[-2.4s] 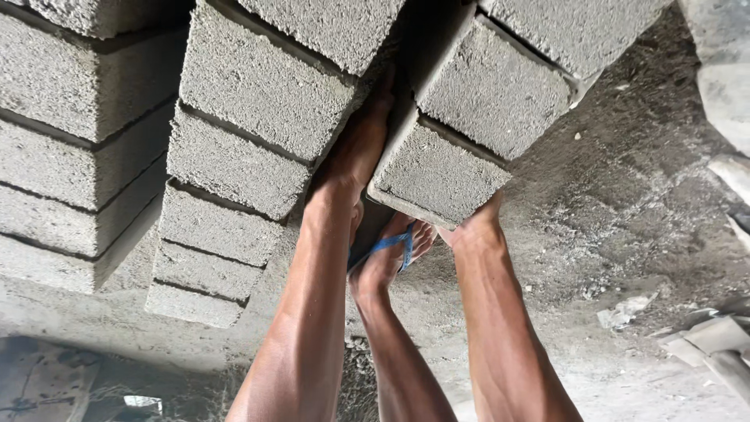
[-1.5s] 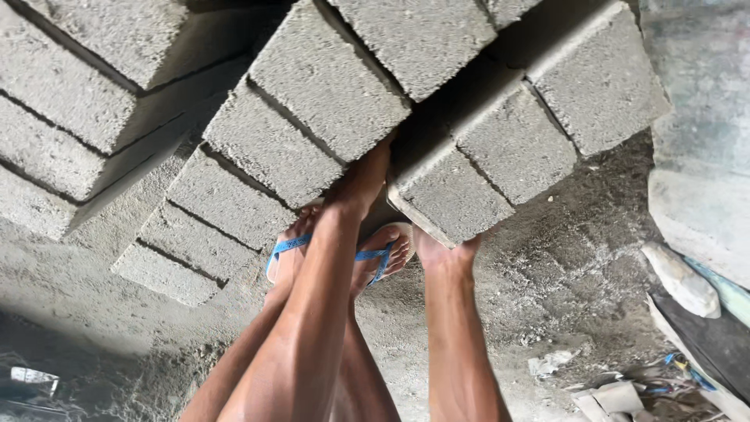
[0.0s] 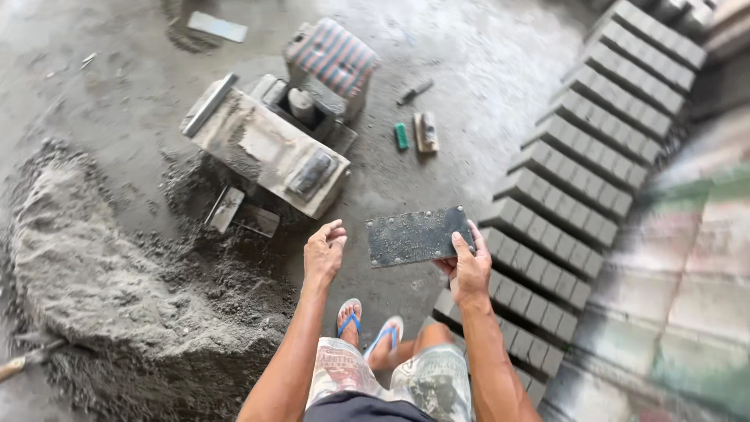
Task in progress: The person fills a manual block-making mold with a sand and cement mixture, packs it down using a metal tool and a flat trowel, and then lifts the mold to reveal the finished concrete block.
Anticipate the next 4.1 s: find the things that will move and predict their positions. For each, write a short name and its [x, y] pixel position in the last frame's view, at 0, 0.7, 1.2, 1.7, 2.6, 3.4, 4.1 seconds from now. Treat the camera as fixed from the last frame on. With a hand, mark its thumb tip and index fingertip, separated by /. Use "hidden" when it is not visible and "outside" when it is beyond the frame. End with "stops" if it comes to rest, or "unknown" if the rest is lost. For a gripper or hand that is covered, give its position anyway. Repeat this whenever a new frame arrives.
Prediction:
dark rectangular base plate: [418, 237] [421, 223] [409, 209] [383, 221] [331, 180] [333, 207] [333, 207]
left hand: [342, 242]/[344, 232] [349, 224]/[350, 211] [356, 209]/[358, 214] [349, 217]/[333, 215] [329, 186]/[298, 181] [316, 237]/[313, 241] [305, 257]/[293, 265]
right hand: [458, 240]/[473, 228] [460, 229]/[475, 219] [444, 210]/[459, 198] [423, 228]/[427, 222] [363, 181]/[362, 164] [371, 219]/[370, 216] [386, 240]/[386, 229]

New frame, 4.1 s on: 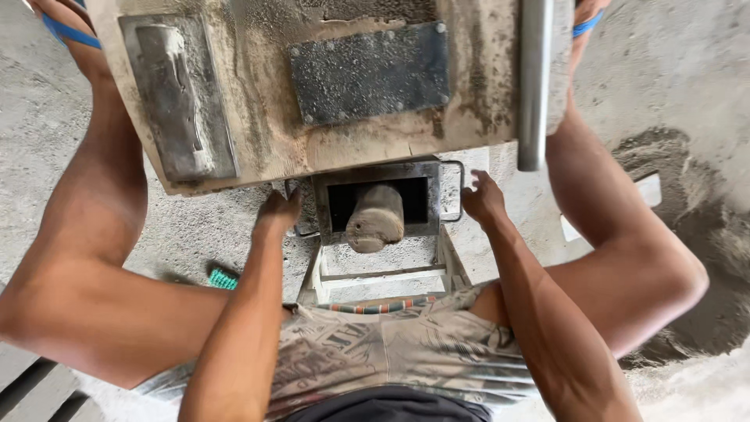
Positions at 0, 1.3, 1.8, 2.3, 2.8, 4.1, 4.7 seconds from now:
left hand: [306, 198]/[287, 208] outside outside outside outside outside outside
right hand: [467, 199]/[471, 180] outside outside outside outside outside outside

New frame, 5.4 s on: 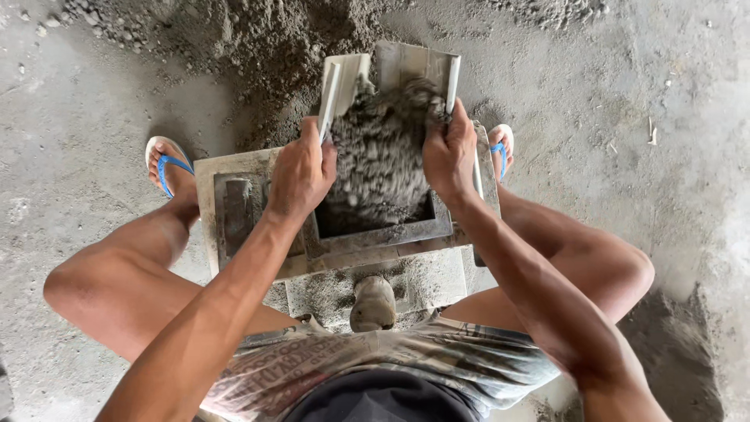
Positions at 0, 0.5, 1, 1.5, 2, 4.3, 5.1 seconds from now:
tan metal scoop plate with lip: [418, 84] [447, 215] [399, 130] [356, 176] [404, 170] [414, 67] [414, 67]
gray metal scoop plate with lip: [341, 98] [371, 159] [297, 114] [306, 148] [335, 177] [391, 91] [391, 91]
left hand: [326, 153]/[324, 140] [335, 184]/[347, 177] [285, 131]/[277, 122] [303, 191]/[289, 174] [356, 240]/[334, 219] [611, 234]/[629, 214] [171, 209]/[177, 214]
right hand: [441, 128]/[426, 120] [465, 226]/[443, 220] [403, 114]/[396, 112] [379, 161]/[359, 162] [430, 220]/[418, 182] [658, 257]/[641, 227] [183, 218]/[183, 189]

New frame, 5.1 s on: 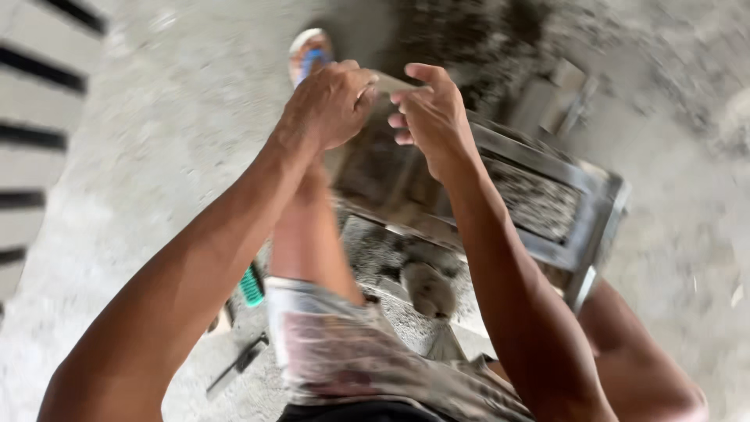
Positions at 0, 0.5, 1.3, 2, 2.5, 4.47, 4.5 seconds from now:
wooden tamper block with handle: [221, 319] [221, 319] [170, 156] [542, 199] [536, 197] [514, 201] [518, 200]
steel pipe: [600, 246] [600, 246] [600, 246] [579, 246] [657, 253] [506, 256] [506, 261]
left hand: [373, 98]/[366, 107] [185, 254]/[160, 248] [173, 134]/[167, 124] [589, 241]/[591, 200] [573, 240]/[575, 206] [473, 237]/[494, 169] [478, 237]/[495, 168]
right hand: [405, 110]/[406, 86] [184, 239]/[194, 238] [212, 118]/[211, 109] [580, 237]/[596, 247] [686, 244]/[660, 254] [544, 241]/[511, 253] [547, 246]/[514, 261]

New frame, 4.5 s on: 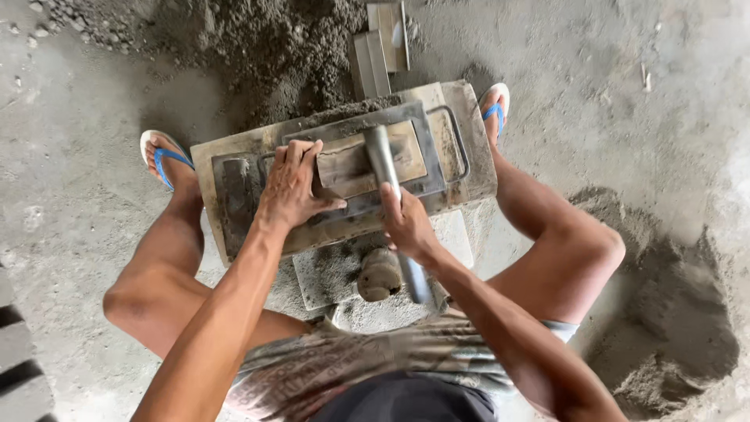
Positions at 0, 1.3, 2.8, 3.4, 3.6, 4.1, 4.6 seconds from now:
wooden tamper block with handle: [361, 163] [66, 237] hidden hidden hidden hidden hidden
steel pipe: [395, 213] [447, 161] stops
left hand: [344, 217]/[318, 155] [131, 224]/[85, 203] [285, 63]/[284, 63] [281, 106]/[277, 98] [278, 121]/[274, 113] [283, 147]/[281, 139] [293, 154]/[293, 146]
right hand: [386, 192]/[381, 217] [136, 208]/[98, 180] [322, 119]/[329, 112] [349, 75]/[345, 75] [321, 157]/[319, 161] [325, 230]/[313, 200] [348, 183]/[331, 168]

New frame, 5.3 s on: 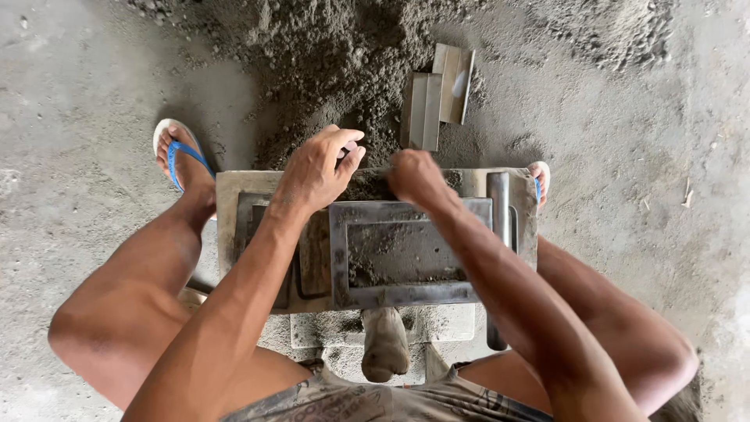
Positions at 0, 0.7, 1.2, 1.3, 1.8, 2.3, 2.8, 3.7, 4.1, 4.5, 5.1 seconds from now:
thin flat metal scraper: hidden hidden hidden hidden hidden hidden [639, 389] [663, 382] [661, 374] [653, 360] [634, 404]
left hand: [362, 157]/[364, 146] [347, 175]/[349, 161] [371, 231]/[372, 214] [402, 251]/[402, 234] [468, 329]/[472, 296] [415, 317]/[405, 275] [689, 381]/[687, 354] [698, 362]/[674, 342] [687, 344]/[662, 325] [682, 349]/[658, 330] [712, 398]/[664, 372]
right hand: [388, 188]/[393, 175] [398, 195]/[395, 184] [389, 330]/[383, 298] [408, 335]/[405, 302] [446, 373]/[460, 335] [437, 335]/[440, 303] [661, 376]/[667, 371] [668, 385]/[670, 374] [668, 377]/[665, 365] [650, 372]/[650, 364] [625, 411]/[620, 407]

